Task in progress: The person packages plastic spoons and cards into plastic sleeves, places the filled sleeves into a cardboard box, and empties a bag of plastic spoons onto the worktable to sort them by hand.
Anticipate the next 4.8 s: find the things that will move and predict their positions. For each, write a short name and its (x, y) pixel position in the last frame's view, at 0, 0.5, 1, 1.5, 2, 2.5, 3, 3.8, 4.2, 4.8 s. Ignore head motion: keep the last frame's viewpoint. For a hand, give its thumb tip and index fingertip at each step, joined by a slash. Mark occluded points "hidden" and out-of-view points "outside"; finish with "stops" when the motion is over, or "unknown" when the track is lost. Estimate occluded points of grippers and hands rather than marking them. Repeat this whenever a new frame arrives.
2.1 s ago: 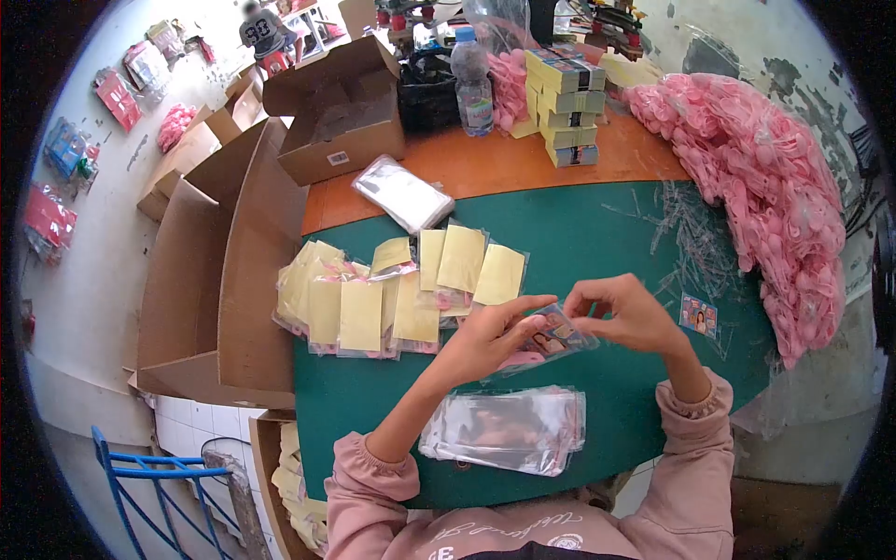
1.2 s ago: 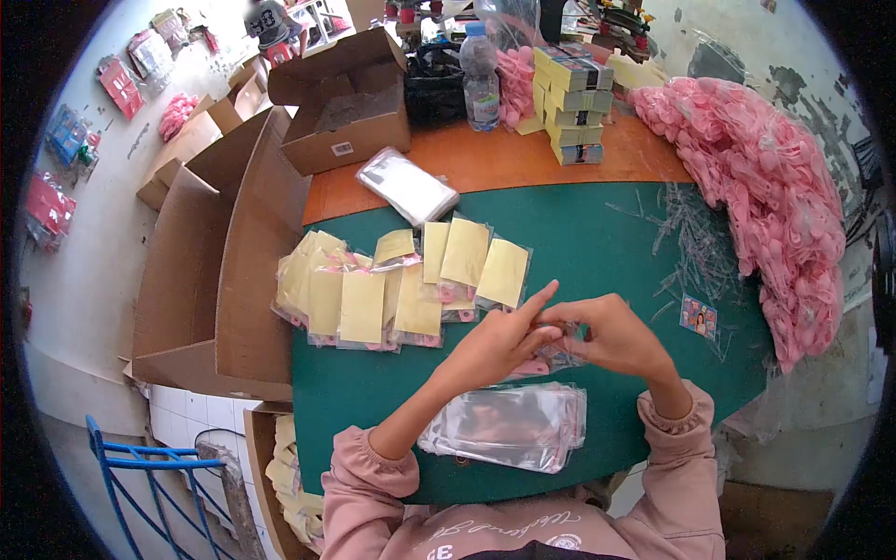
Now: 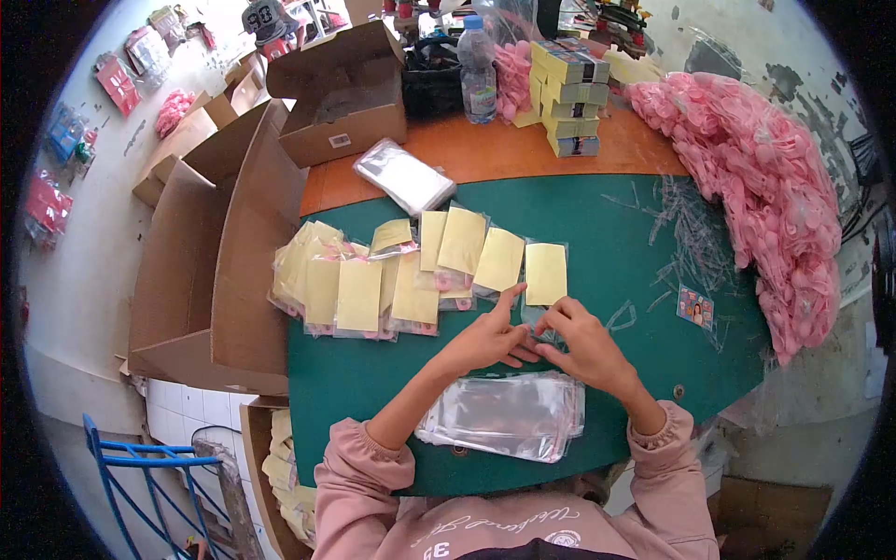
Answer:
clear sleeve with yellow card and pink spoon: (545, 286) (545, 290) (544, 290) (545, 284) (549, 282) (545, 288) (541, 296) (380, 260) stops
left hand: (527, 328)/(524, 289) (530, 324)/(528, 291) (521, 313)/(533, 317) (518, 301)/(530, 303) (531, 320)/(521, 315) (525, 314)/(516, 310) (527, 314)/(528, 288) (350, 275)/(333, 244) (295, 257)/(309, 256) (278, 279)/(293, 266)
right hand: (545, 349)/(546, 331) (540, 353)/(545, 343) (726, 187)/(716, 185) (562, 316)/(562, 304) (564, 319)/(567, 314) (563, 317)/(572, 310) (566, 328)/(564, 303) (524, 254)/(537, 233) (417, 249)/(462, 219) (654, 198)/(629, 173)

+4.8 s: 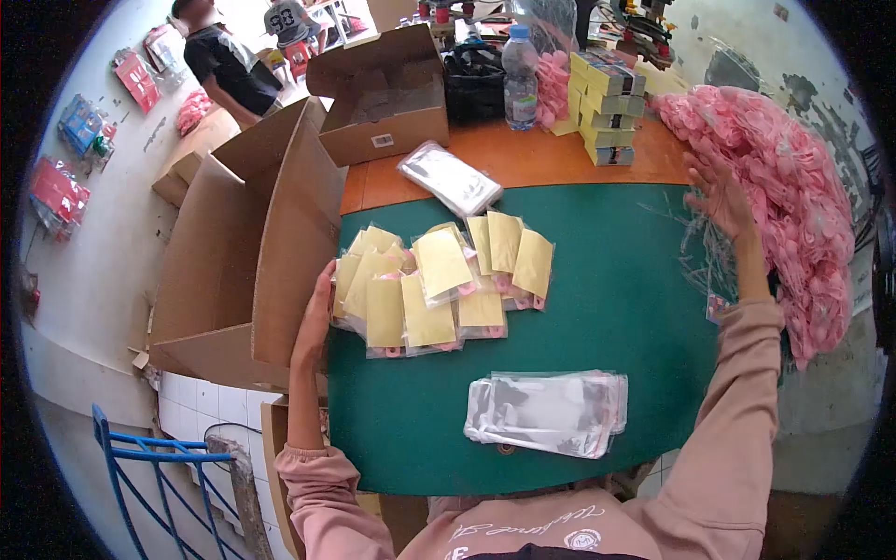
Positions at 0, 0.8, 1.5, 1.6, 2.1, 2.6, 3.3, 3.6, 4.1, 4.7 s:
clear sleeve with yellow card and pink spoon: (442, 263) (435, 260) (381, 298) (336, 341) outside hidden hidden hidden hidden hidden
bunch of filled yellow card sleeves: (437, 283) (436, 293) (410, 319) (380, 347) (272, 554) (321, 532) (324, 530) hidden hidden hidden
left hand: (326, 275)/(338, 263) (387, 278)/(388, 273) (358, 339)/(392, 322) (324, 385)/(358, 358) outside outside (310, 527)/(291, 538) (339, 501)/(320, 487) (332, 478)/(315, 465) (314, 459)/(281, 443)
right hand: (693, 207)/(668, 184) (458, 287)/(498, 232) (423, 348)/(434, 270) (389, 385)/(391, 299) outside/(243, 539) (328, 544)/(307, 524) (351, 541)/(340, 521) (358, 546)/(347, 530) (366, 528)/(362, 519) (385, 516)/(384, 511)

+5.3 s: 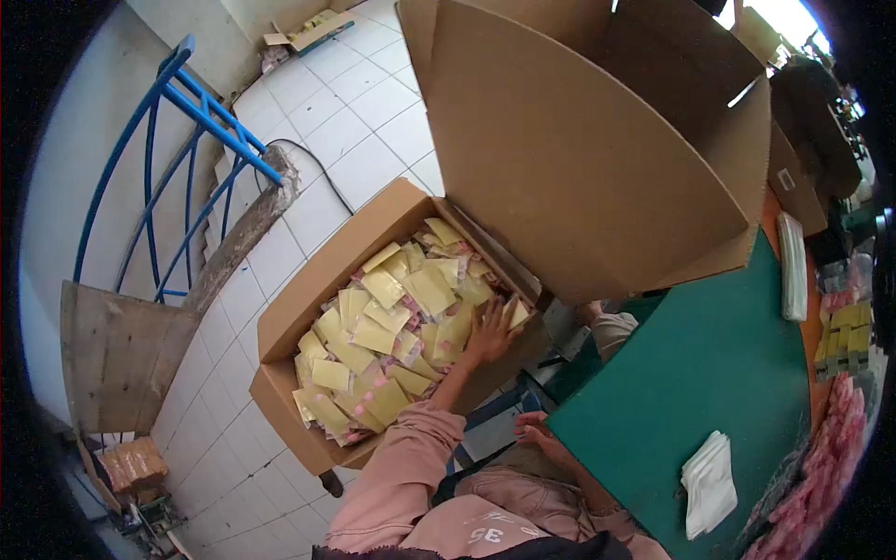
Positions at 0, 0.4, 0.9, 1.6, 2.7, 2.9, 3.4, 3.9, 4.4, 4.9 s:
cardboard box of filled sleeves: (396, 329) (396, 329) (396, 329) (372, 326) hidden hidden (389, 323) (386, 328) (374, 326) (376, 336)
left hand: (517, 324)/(507, 297) (500, 331)/(500, 309) (518, 375)/(518, 348) (416, 413)/(404, 393) unknown
right hand: (528, 427)/(520, 420) (529, 428)/(522, 418) (614, 555)/(622, 547) (630, 530)/(647, 517) (644, 510)/(649, 495) (639, 510)/(650, 491) (650, 516)/(662, 490) (518, 493)/(534, 472) (460, 363)/(462, 361) (497, 345)/(514, 349)

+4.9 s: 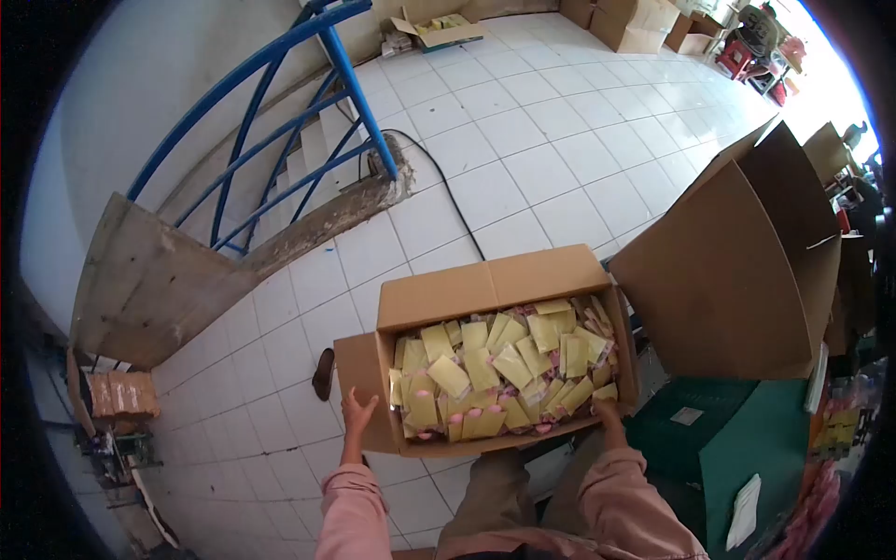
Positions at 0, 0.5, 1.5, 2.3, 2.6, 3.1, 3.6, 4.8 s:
cardboard box of filled sleeves: (497, 367) (498, 362) (386, 267) (380, 256) (394, 235) (645, 300) stops
left hand: (374, 396)/(360, 389) (397, 385)/(391, 396) (293, 333)/(285, 346) (286, 350)/(274, 346) (315, 354)/(283, 354) (437, 402)/(436, 393) (593, 440)/(592, 428) (758, 458)/(772, 435)
right hand: (595, 397)/(604, 402) (617, 354)/(620, 356) (521, 250)/(526, 250) (485, 221)/(490, 219) (544, 280)/(556, 266) (559, 535)/(558, 534) (630, 541)/(630, 537) (672, 551)/(667, 551)

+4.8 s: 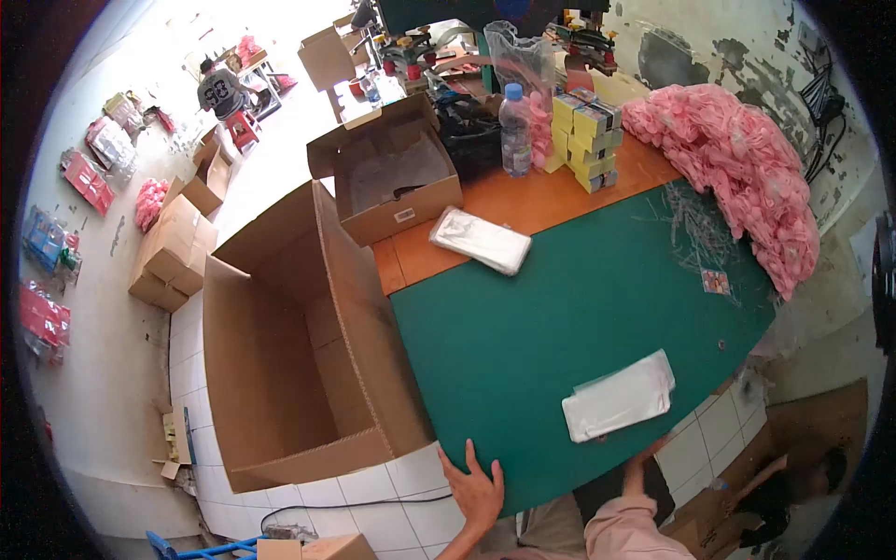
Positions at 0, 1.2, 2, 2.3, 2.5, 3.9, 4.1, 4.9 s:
clear bag of pink plastic spoons: (749, 161) (749, 161) (749, 161) (749, 161) (749, 161) (749, 161) (757, 167) (815, 201)
left hand: (495, 464)/(468, 444) (497, 466)/(470, 444) (496, 464)/(472, 443) (495, 465)/(469, 447) (488, 467)/(458, 451) (474, 464)/(446, 453) stops
right hand: (663, 435)/(665, 433) (582, 483)/(583, 480) (632, 481)/(632, 481) (648, 454)/(649, 453) (644, 442)/(645, 439) (764, 363)/(759, 354) (773, 199)/(790, 177) unknown

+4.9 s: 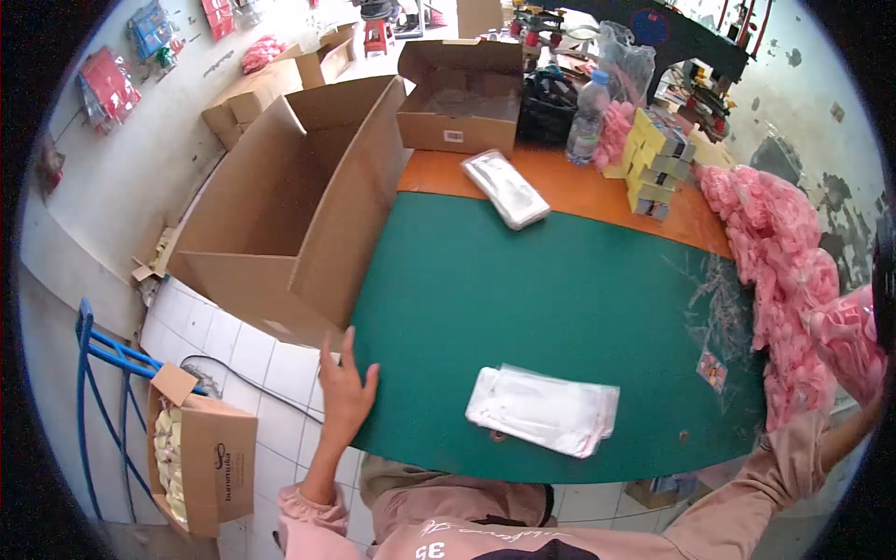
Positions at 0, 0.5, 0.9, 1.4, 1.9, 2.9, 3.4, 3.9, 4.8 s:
clear bag of pink plastic spoons: (850, 340) (449, 251) (427, 277) (443, 267) (456, 276) (445, 272) (458, 267) (459, 270) (467, 275)
left hand: (373, 365)/(350, 329) (393, 302)/(405, 259) (447, 346)/(457, 303) (524, 315)/(515, 287) (578, 404)/(594, 390) (512, 325)/(513, 300) (537, 314)/(550, 301) (541, 308)/(542, 297) (543, 322)/(554, 300)

